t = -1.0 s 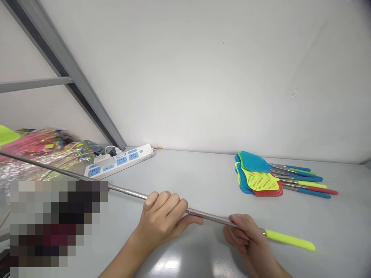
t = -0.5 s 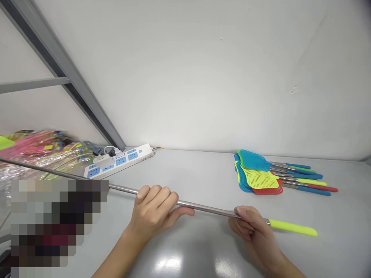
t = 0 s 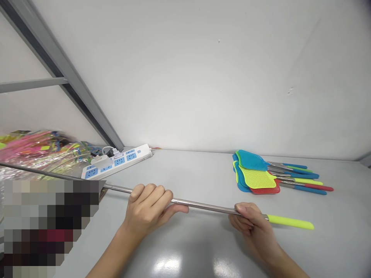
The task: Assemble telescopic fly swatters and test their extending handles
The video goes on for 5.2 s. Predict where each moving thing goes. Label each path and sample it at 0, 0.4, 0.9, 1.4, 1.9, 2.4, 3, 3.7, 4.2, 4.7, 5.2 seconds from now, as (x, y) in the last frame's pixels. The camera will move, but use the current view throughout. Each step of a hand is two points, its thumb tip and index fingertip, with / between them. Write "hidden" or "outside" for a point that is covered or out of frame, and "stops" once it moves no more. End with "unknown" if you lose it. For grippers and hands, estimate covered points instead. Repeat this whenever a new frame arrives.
neon yellow telescopic fly swatter: (130, 191) (134, 189) (147, 186) (150, 192) (204, 193) (227, 184) (240, 190) (270, 193) (255, 193) (281, 210) (285, 199)
left hand: (183, 203)/(165, 204) (184, 199)/(173, 196) (181, 191)/(175, 185) (192, 198)/(193, 193) (219, 202)/(231, 195) (186, 183)/(185, 179) (188, 190)/(196, 185) (180, 184)/(189, 175) (193, 198)/(190, 204) (201, 208)/(200, 212) (178, 184)/(174, 171)
right hand: (238, 206)/(254, 226) (242, 204)/(258, 222) (262, 194)/(272, 216) (245, 192)/(237, 201) (236, 205)/(232, 200) (261, 183)/(258, 185) (239, 186)/(233, 185) (270, 185)/(271, 190) (260, 183)/(260, 189) (228, 195)/(222, 204) (241, 183)/(237, 198)

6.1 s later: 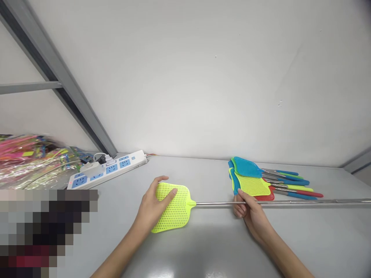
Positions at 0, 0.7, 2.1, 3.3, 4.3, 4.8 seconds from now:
neon yellow telescopic fly swatter: (277, 202) (273, 201) (267, 206) (265, 209) (266, 213) (268, 216)
left hand: (175, 189)/(170, 182) (180, 196)/(172, 192) (180, 198)/(182, 190) (188, 221)/(184, 233) (190, 225)/(187, 236) (193, 228)/(190, 239)
right hand: (240, 190)/(246, 209) (236, 195)/(249, 215) (233, 196)/(242, 218) (228, 204)/(231, 234) (225, 205)/(225, 238) (222, 210)/(229, 241)

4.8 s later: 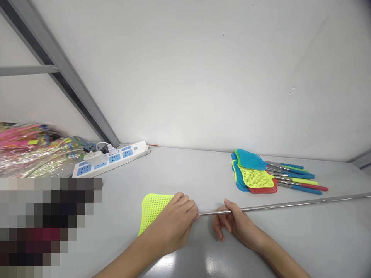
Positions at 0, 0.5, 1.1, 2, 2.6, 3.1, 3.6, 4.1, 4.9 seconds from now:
neon yellow telescopic fly swatter: (271, 206) (273, 208) (273, 210) (276, 215) (278, 220) (268, 205) (274, 201) (277, 196) (275, 203)
left hand: (195, 216)/(191, 226) (196, 217)/(194, 227) (196, 220)/(196, 229) (196, 224)/(199, 232) (202, 218)/(198, 229) (197, 210)/(197, 214) (198, 221)/(198, 195) (190, 226)/(203, 190) (186, 233)/(204, 194)
right hand: (224, 199)/(231, 229) (223, 201)/(229, 231) (220, 200)/(225, 235) (218, 202)/(214, 242) (213, 207)/(219, 238) (228, 192)/(234, 214) (237, 187)/(242, 208) (243, 185)/(249, 205) (236, 192)/(244, 215)

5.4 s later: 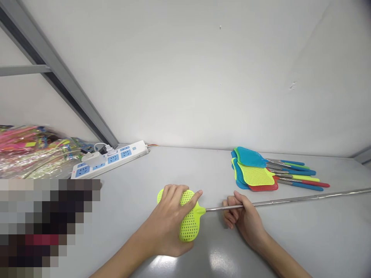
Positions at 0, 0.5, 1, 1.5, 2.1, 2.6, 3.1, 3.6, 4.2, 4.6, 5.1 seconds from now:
neon yellow telescopic fly swatter: (275, 202) (276, 204) (277, 206) (276, 207) (276, 209) (277, 214) (277, 215) (278, 215) (279, 215) (283, 217) (284, 217)
left hand: (187, 236)/(204, 196) (189, 239)/(206, 199) (190, 242)/(207, 201) (190, 244)/(208, 203) (193, 250)/(210, 205) (196, 254)/(214, 207) (197, 253)/(214, 208) (201, 245)/(212, 203) (204, 244)/(214, 206) (204, 248)/(219, 211) (204, 242)/(220, 216)
right hand: (233, 191)/(240, 214) (232, 193)/(236, 215) (231, 195)/(234, 219) (229, 197)/(232, 223) (226, 200)/(228, 226) (222, 204)/(223, 232) (221, 203)/(223, 232) (217, 204)/(221, 231) (218, 202)/(221, 225) (219, 201)/(221, 225) (219, 201)/(220, 222)

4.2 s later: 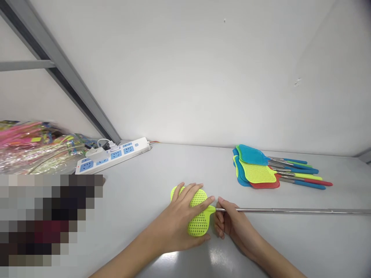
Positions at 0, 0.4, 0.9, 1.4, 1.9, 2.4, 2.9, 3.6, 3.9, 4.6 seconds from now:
neon yellow telescopic fly swatter: (281, 211) (284, 213) (285, 213) (285, 213) (283, 216) (280, 225) (277, 211) (268, 196) (270, 197) (273, 201)
left hand: (206, 238)/(215, 201) (206, 242)/(220, 207) (206, 236)/(222, 211) (206, 238)/(222, 212) (210, 231)/(219, 210) (210, 220)/(205, 222) (205, 213)/(202, 219) (199, 209)/(194, 217) (199, 207)/(193, 216) (203, 215)/(194, 229)
right hand: (220, 197)/(222, 220) (221, 197)/(222, 220) (221, 196)/(221, 217) (220, 198)/(221, 219) (218, 199)/(219, 225) (211, 208)/(214, 231) (224, 199)/(235, 221) (246, 182)/(249, 202) (249, 183)/(252, 205) (258, 186)/(262, 206)

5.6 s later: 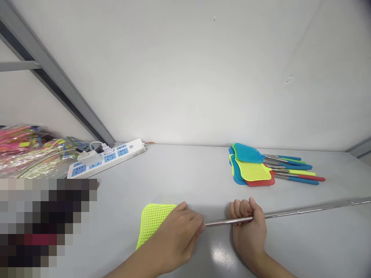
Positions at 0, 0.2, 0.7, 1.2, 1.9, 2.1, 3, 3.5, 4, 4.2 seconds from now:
neon yellow telescopic fly swatter: (271, 215) (272, 217) (274, 219) (273, 221) (274, 216) (273, 218) (253, 196) (238, 197) (245, 204) (245, 203)
left hand: (200, 227)/(196, 240) (202, 228)/(197, 241) (203, 228)/(199, 241) (202, 229)/(199, 242) (204, 222)/(198, 234) (204, 219)/(195, 231) (195, 210)/(188, 217) (194, 209)/(186, 220) (198, 216)/(190, 230) (198, 217)/(191, 231)
right hand: (250, 198)/(251, 221) (248, 200)/(248, 223) (246, 202)/(247, 225) (232, 204)/(233, 230) (220, 203)/(225, 229) (220, 203)/(230, 225) (258, 177)/(262, 198) (254, 177)/(263, 191) (255, 184)/(262, 203) (252, 185)/(259, 204)

